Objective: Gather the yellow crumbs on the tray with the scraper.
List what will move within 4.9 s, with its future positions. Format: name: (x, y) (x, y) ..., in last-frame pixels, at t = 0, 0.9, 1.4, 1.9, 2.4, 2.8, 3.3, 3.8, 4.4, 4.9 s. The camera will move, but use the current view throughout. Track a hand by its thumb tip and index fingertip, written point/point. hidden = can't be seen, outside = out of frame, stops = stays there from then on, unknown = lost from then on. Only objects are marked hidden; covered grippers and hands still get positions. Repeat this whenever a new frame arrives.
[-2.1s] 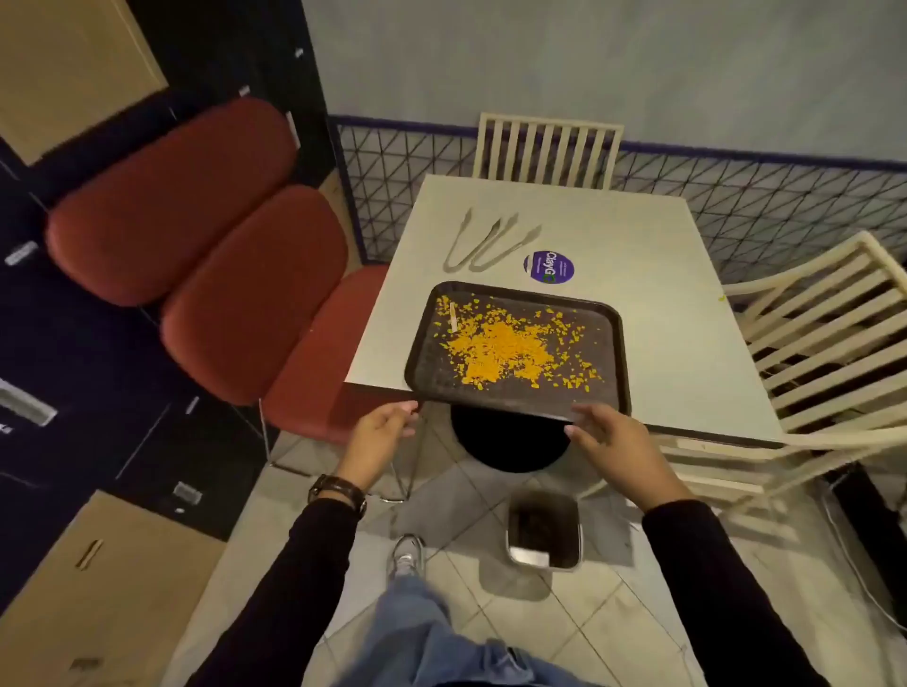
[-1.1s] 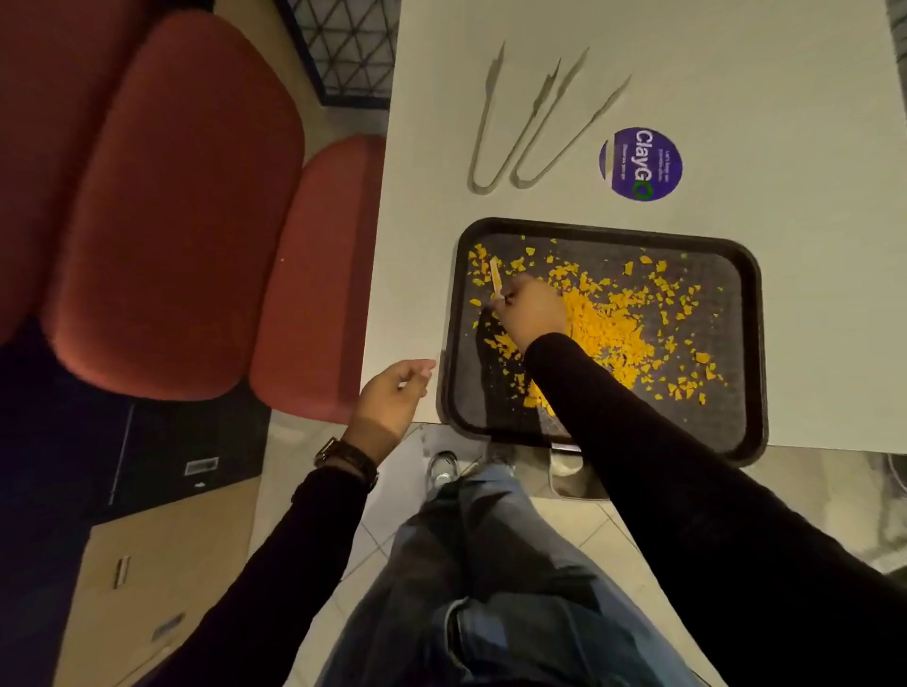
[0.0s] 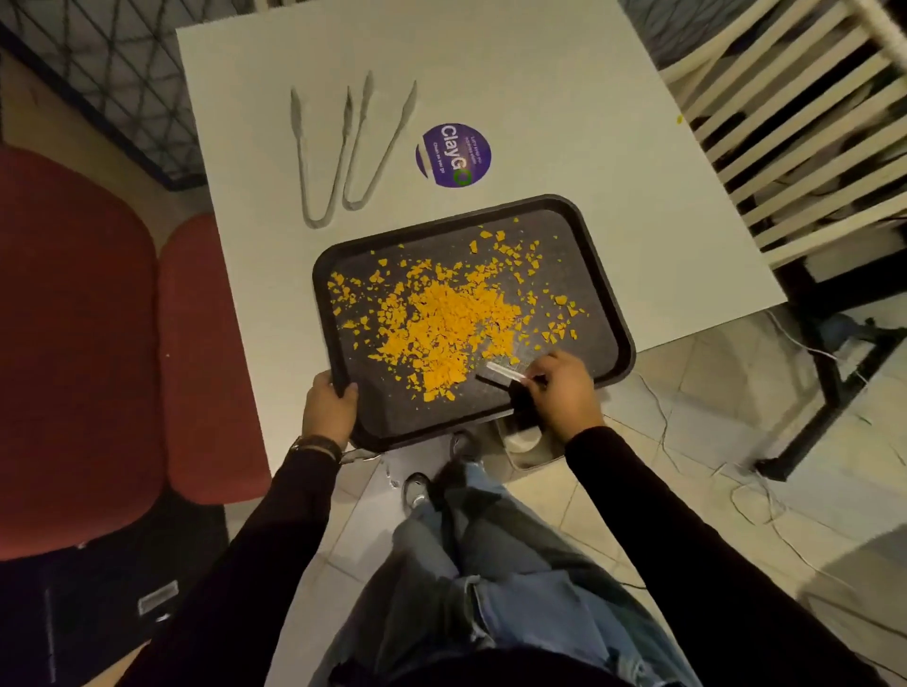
dark brown plastic tray: (471, 320) (408, 370) stops
small white scraper: (507, 373) (514, 370) (482, 398) (506, 352) (481, 393) (491, 357) (508, 405) (510, 333) (481, 345) (459, 403)
left hand: (351, 386)/(344, 379) (272, 433)/(244, 393) (282, 425)/(245, 391) (286, 424)/(235, 386) (286, 424)/(230, 388) (281, 426)/(248, 391) (273, 428)/(252, 392) (275, 429)/(251, 393) (276, 428)/(258, 393) (270, 416)/(250, 390)
right hand: (528, 380)/(527, 382) (531, 391)/(528, 389) (507, 408)/(495, 407) (520, 382)/(509, 370) (508, 406)/(496, 409) (510, 374)/(499, 362) (532, 411)/(521, 412) (535, 335)/(527, 333) (506, 355)/(495, 358) (482, 404)/(477, 410)

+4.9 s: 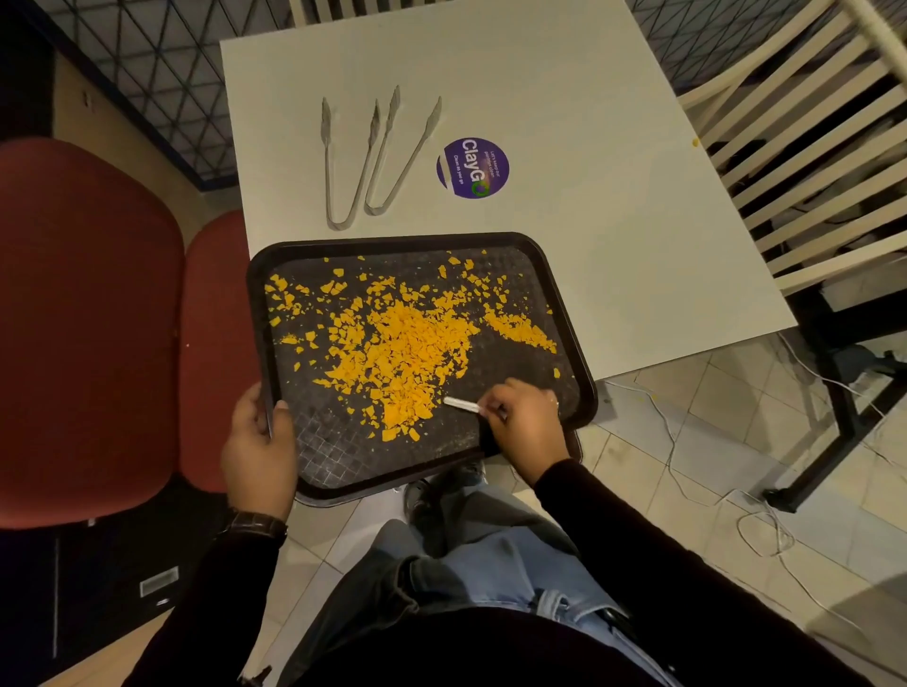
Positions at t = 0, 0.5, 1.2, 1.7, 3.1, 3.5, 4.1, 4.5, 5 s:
small white scraper: (463, 405) (485, 333) (435, 403) (442, 414) (444, 371) (444, 435) (427, 391) (407, 461) (425, 387)
right hand: (486, 407)/(481, 412) (499, 349)/(494, 349) (455, 408)/(452, 409) (461, 413)/(458, 413) (458, 380)/(458, 383) (461, 432)/(459, 434) (443, 402)/(441, 403) (425, 455)/(423, 455) (442, 398)/(441, 400)

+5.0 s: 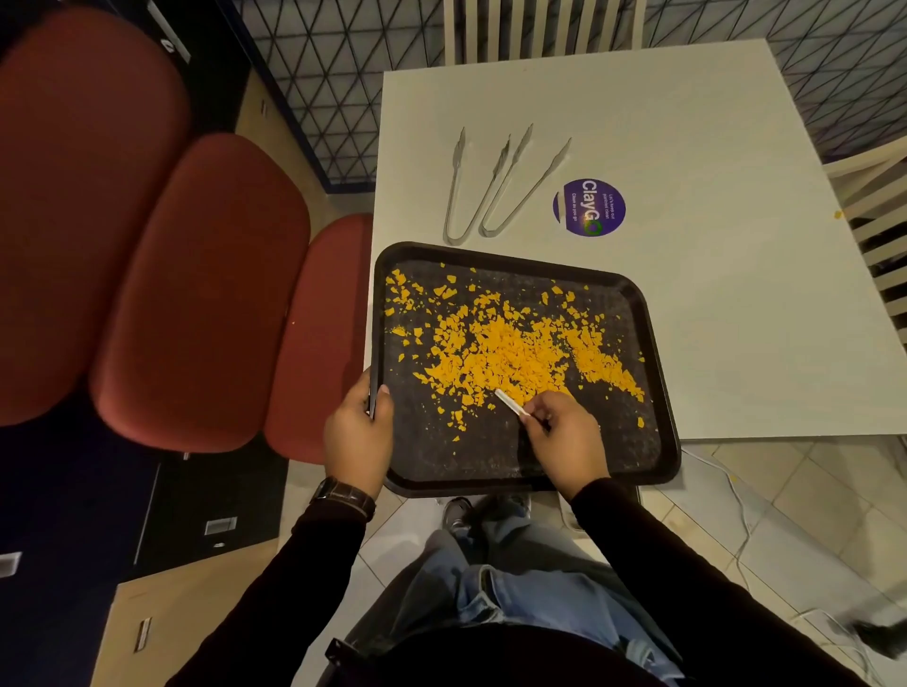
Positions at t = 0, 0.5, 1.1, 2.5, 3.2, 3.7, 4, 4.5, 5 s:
small white scraper: (512, 404) (547, 394) (567, 421) (551, 400) (564, 341) (524, 402) (561, 351) (443, 455) (509, 358)
yellow crumbs: (507, 357) (502, 354) (506, 353) (504, 351) (495, 353) (509, 349) (502, 351) (505, 341) (524, 338)
right hand: (525, 418)/(525, 419) (562, 404)/(558, 408) (587, 436)/(577, 432) (572, 409)/(568, 411) (578, 353)/(570, 352) (541, 418)/(535, 416) (571, 363)/(565, 363) (466, 466)/(461, 463) (526, 374)/(522, 376)

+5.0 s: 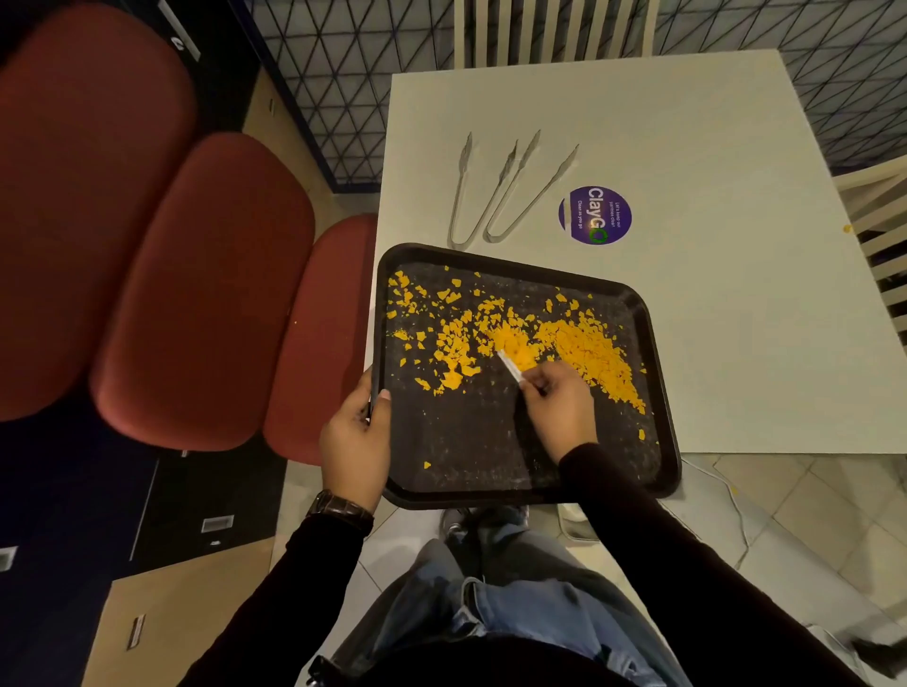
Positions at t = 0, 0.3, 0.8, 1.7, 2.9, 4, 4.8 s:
small white scraper: (510, 367) (517, 372) (420, 461) (436, 361) (537, 341) (465, 345) (424, 279)
yellow crumbs: (526, 347) (544, 344) (544, 347) (547, 349) (559, 329) (565, 339) (569, 338)
right hand: (526, 383)/(523, 385) (533, 388)/(528, 386) (443, 467)/(438, 463) (451, 375)/(449, 375) (554, 366)/(541, 345) (487, 363)/(471, 343) (442, 298)/(430, 280)

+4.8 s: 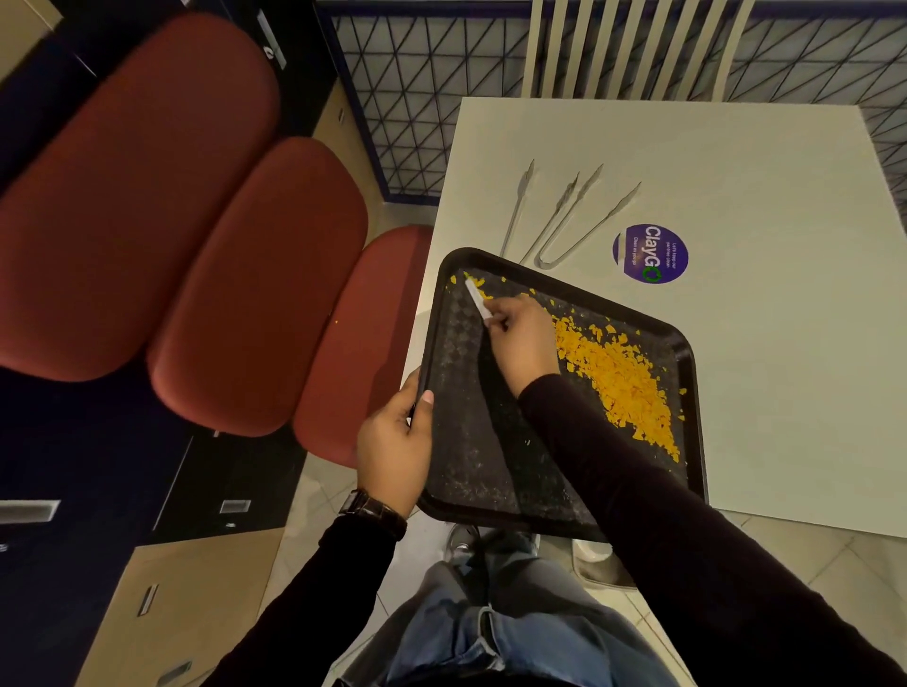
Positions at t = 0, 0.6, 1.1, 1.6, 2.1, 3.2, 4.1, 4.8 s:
dark brown plastic tray: (560, 398) (562, 395) (559, 400) (555, 414) (552, 413) (550, 414) (544, 415) (540, 416)
small white scraper: (478, 299) (472, 285) (528, 315) (532, 324) (525, 371) (501, 454) (621, 454) (647, 453)
yellow crumbs: (618, 375) (619, 375) (622, 378) (622, 386) (630, 385) (634, 385) (640, 380) (631, 384)
left hand: (426, 393)/(421, 364) (426, 393)/(415, 366) (422, 398)/(414, 371) (413, 417)/(404, 392) (413, 411)/(410, 386) (413, 409)/(407, 383) stops
right hand: (493, 319)/(483, 300) (483, 307)/(478, 289) (530, 339)/(529, 317) (541, 344)/(534, 336) (539, 397)/(528, 375) (526, 478)/(503, 459) (641, 474)/(629, 460) (666, 465)/(659, 459)

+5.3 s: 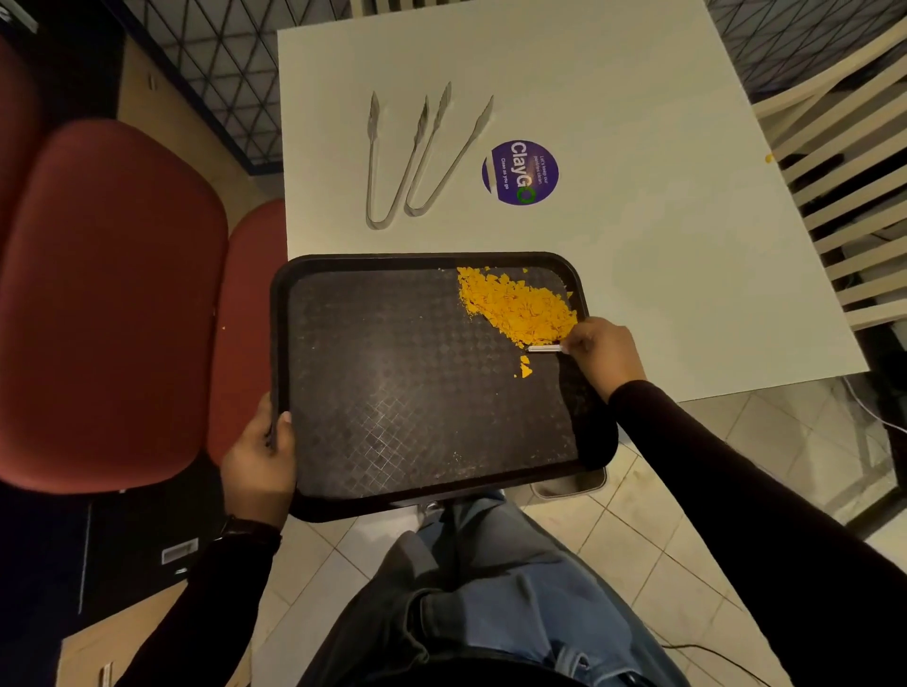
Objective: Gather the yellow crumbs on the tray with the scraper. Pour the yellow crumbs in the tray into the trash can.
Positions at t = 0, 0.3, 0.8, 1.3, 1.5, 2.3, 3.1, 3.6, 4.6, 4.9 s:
dark brown plastic tray: (438, 380) (439, 380) (437, 380) (443, 378) (442, 374) (438, 372) (444, 420) (543, 521) (650, 663) (627, 627)
small white scraper: (546, 348) (527, 406) (520, 355) (449, 295) (462, 287) (479, 322) (535, 314) stops
yellow crumbs: (522, 307) (522, 308) (523, 309) (536, 313) (538, 310) (548, 306) stops
left hand: (283, 412)/(275, 384) (288, 417)/(283, 392) (287, 423)/(279, 396) (290, 433)/(283, 401) (291, 429)/(284, 397) (290, 420)/(281, 394) (338, 458)/(346, 453) (492, 620)/(491, 613) outside (520, 667)/(524, 668)
right hand: (569, 348)/(564, 353) (548, 408)/(545, 411) (540, 356)/(537, 361) (454, 302)/(454, 314) (460, 296)/(459, 309) (480, 331)/(479, 334) (541, 436)/(544, 450) (638, 595)/(666, 552) outside (711, 667)/(700, 662)

